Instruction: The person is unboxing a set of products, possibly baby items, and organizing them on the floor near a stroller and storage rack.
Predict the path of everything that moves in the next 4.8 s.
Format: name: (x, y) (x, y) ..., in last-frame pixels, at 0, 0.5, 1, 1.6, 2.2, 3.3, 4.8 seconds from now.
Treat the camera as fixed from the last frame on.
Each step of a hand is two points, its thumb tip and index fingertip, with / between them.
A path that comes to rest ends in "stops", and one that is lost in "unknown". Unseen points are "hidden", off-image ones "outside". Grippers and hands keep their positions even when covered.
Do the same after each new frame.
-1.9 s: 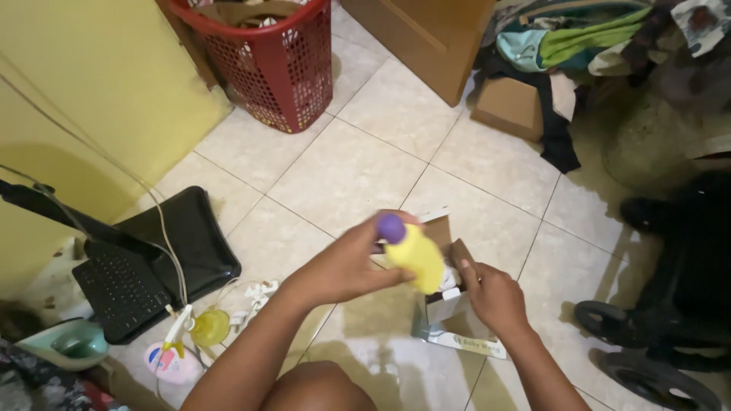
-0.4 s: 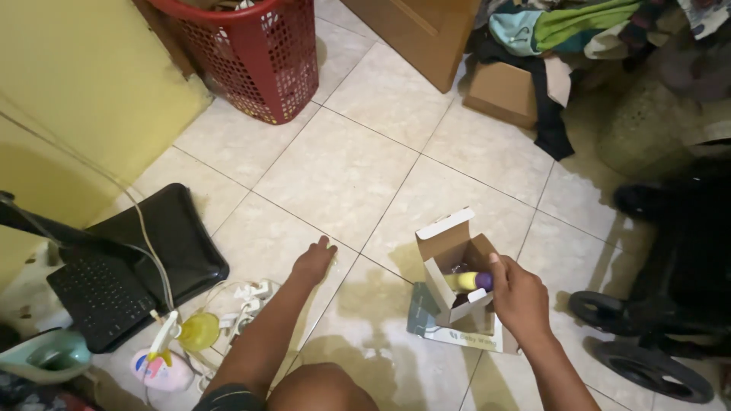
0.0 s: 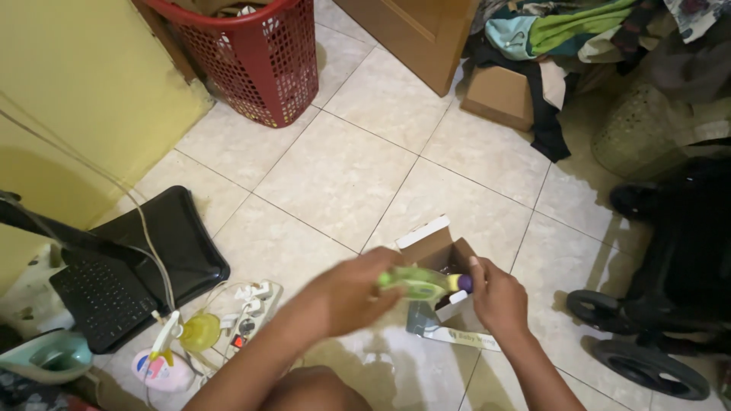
yellow bottle with purple cap: (457, 282) (457, 282) (465, 277) hidden hidden (380, 290) hidden
small green bottle: (416, 283) hidden hidden hidden (447, 249) (382, 274) hidden
small white carton: (441, 274) (438, 273) (441, 256) (440, 257) (445, 263) (380, 286) (364, 315)
left hand: (396, 289)/(397, 270) (448, 274)/(449, 274) (461, 277)/(453, 261) (451, 271)/(450, 258) (464, 282)/(459, 267) (371, 316)/(365, 278) (362, 310)/(365, 286)
right hand: (475, 263)/(473, 261) (470, 265)/(466, 263) (477, 255)/(467, 266) (475, 262)/(468, 260) (479, 261)/(468, 261) (404, 319)/(404, 281) (375, 330)/(374, 312)

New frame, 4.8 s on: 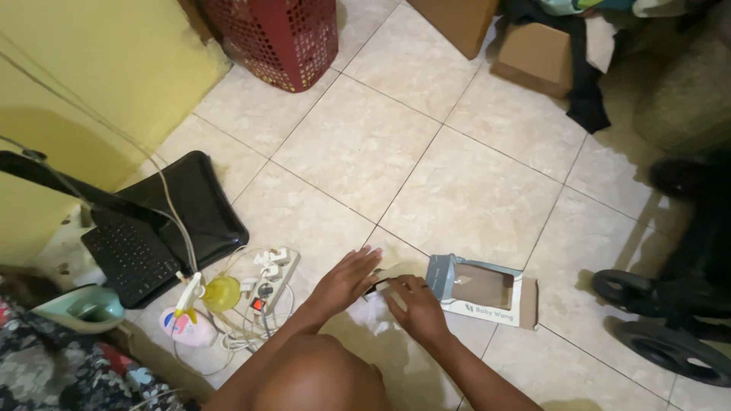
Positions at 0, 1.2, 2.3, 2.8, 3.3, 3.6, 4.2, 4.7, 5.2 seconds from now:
small white carton: (377, 285) (379, 272) (379, 274) (381, 273) (384, 271) (387, 278) (391, 295) stops
blue and white window box: (480, 290) (480, 290) (480, 290) (480, 290) (480, 290) (480, 290) (482, 288) (556, 220) (576, 258)
left hand: (375, 281)/(378, 257) (379, 301)/(385, 269) (388, 300)/(384, 258) (388, 299)/(384, 258) (389, 293)/(387, 258) (392, 304)/(391, 262) (397, 298)/(400, 250) (512, 241)/(455, 179) (504, 241)/(494, 196)
right hand: (388, 301)/(387, 283) (397, 300)/(393, 284) (400, 301)/(393, 293) (403, 301)/(394, 293) (403, 293)/(395, 287) (428, 289)/(431, 266) (514, 301)/(529, 303) (597, 221)/(607, 223) (646, 249)/(698, 220)

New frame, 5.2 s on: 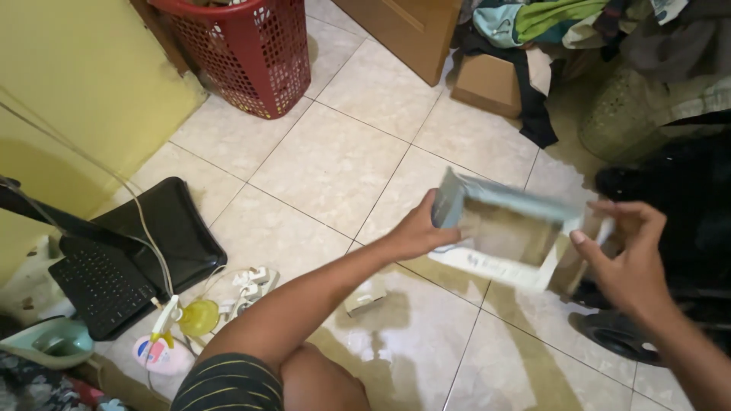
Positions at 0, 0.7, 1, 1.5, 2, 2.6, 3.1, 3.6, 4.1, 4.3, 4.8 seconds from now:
small white carton: (365, 295) (365, 295) (362, 284) (348, 256) (326, 277) (320, 278) (320, 278) (320, 278) (335, 275) (335, 271) (431, 284)
blue and white window box: (508, 233) (465, 260) (478, 244) (441, 281) (414, 298) (404, 299) (388, 303) stops
crumpled white tissue: (241, 279) (241, 279) (241, 279) (241, 279) (241, 279) (253, 278) (308, 275) (393, 272) hidden hidden hidden
left hand: (463, 235)/(453, 198) (391, 217)/(382, 185) (365, 324)/(352, 262) (358, 286)/(331, 240) (339, 307)/(302, 263) (253, 282)/(253, 273) (244, 296)/(243, 292) (380, 285)/(392, 277) (341, 308)/(326, 260) (343, 296)/(324, 253) (413, 271)/(415, 223)
right hand: (580, 234)/(619, 207) (491, 270)/(483, 234) (511, 248)/(515, 230) (479, 266)/(474, 266) (458, 296)/(455, 293) (455, 302)/(454, 291) (472, 278)/(476, 267) (404, 268)/(399, 258) (429, 299)/(431, 277) (442, 298)/(462, 276) (446, 283)/(445, 256)

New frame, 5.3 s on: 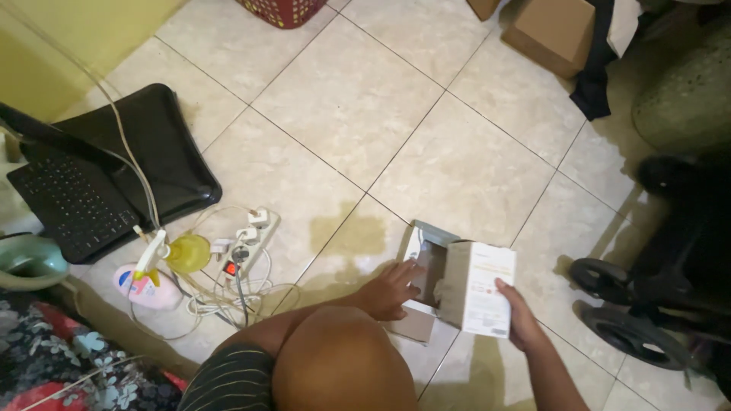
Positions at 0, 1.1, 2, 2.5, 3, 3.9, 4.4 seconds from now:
small white carton: (477, 288) (449, 291) (481, 327) (438, 345) (437, 345) (422, 354) (420, 356)
blue and white window box: (426, 269) (423, 265) (435, 249) (438, 247) (420, 244) (414, 242) (422, 248)
left hand: (403, 314)/(416, 296) (402, 316)/(408, 296) (430, 269)/(432, 260) (427, 283)/(432, 271) (414, 294)/(417, 275) (401, 285)/(405, 268) (397, 288)/(408, 270)
right hand: (501, 284)/(483, 286) (458, 273)/(448, 282) (505, 305)/(487, 307) (438, 324)/(443, 284) (439, 328)/(461, 288) (404, 340)/(427, 286) (401, 337)/(414, 289)

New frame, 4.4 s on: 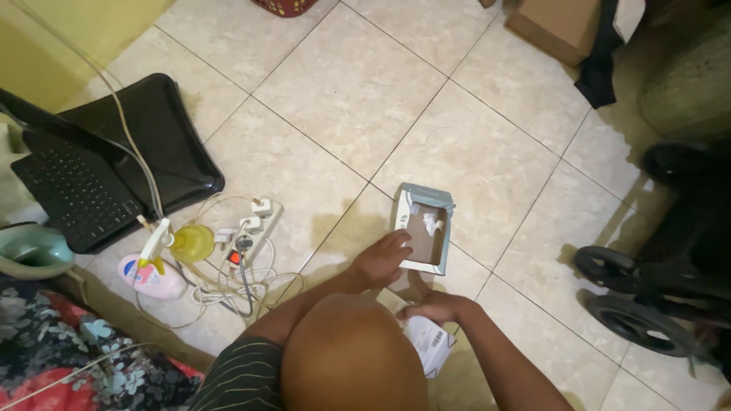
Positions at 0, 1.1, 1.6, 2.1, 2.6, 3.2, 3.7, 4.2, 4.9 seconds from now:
small white carton: (420, 336) (423, 314) (433, 310) (439, 301) (441, 297) (435, 280) (441, 287) (436, 289) (434, 279)
blue and white window box: (421, 229) (414, 225) (414, 222) (418, 221) (418, 219) (412, 205) (401, 210) (395, 214) (402, 203)
left hand: (397, 270)/(408, 252) (403, 273)/(410, 249) (395, 266)/(403, 254) (396, 268)/(412, 255) (401, 265)/(417, 249) (392, 264)/(398, 256) (419, 250)/(413, 243) (431, 252)/(425, 245) (424, 207)/(419, 188)
right hand: (401, 317)/(414, 271) (427, 294)/(436, 271) (439, 287)/(426, 299) (450, 280)/(437, 289) (456, 278)/(439, 283) (452, 266)/(438, 270) (454, 269)/(442, 272) (448, 270)/(437, 271) (445, 259)/(450, 257)

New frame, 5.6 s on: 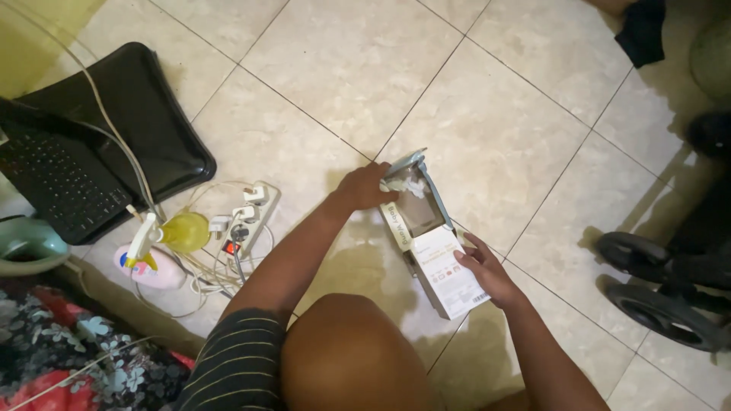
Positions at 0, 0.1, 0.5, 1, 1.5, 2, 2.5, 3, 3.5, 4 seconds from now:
small white carton: (449, 273) (450, 276) (449, 281) (453, 286) (454, 284) (454, 278) (457, 271) (448, 264) (441, 263) (436, 259)
blue and white window box: (412, 201) (412, 206) (411, 213) (411, 219) (414, 218) (411, 214) (408, 199) (407, 202) (403, 198) (418, 189)
left hand: (396, 198)/(390, 168) (396, 202)/(390, 171) (399, 209)/(389, 182) (400, 212)/(386, 182) (402, 211)/(387, 181) (395, 213)/(387, 183) (431, 268)/(431, 232) (433, 264)/(429, 238) (428, 254)/(441, 227) (430, 249)/(438, 222)
right hand: (458, 254)/(464, 237) (458, 255)/(461, 240) (455, 257)/(457, 240) (516, 267)/(529, 256) (464, 298)/(479, 292) (465, 291)/(485, 291) (466, 286)/(486, 286) (434, 294)/(445, 256) (428, 291)/(434, 254) (422, 276)/(448, 223)

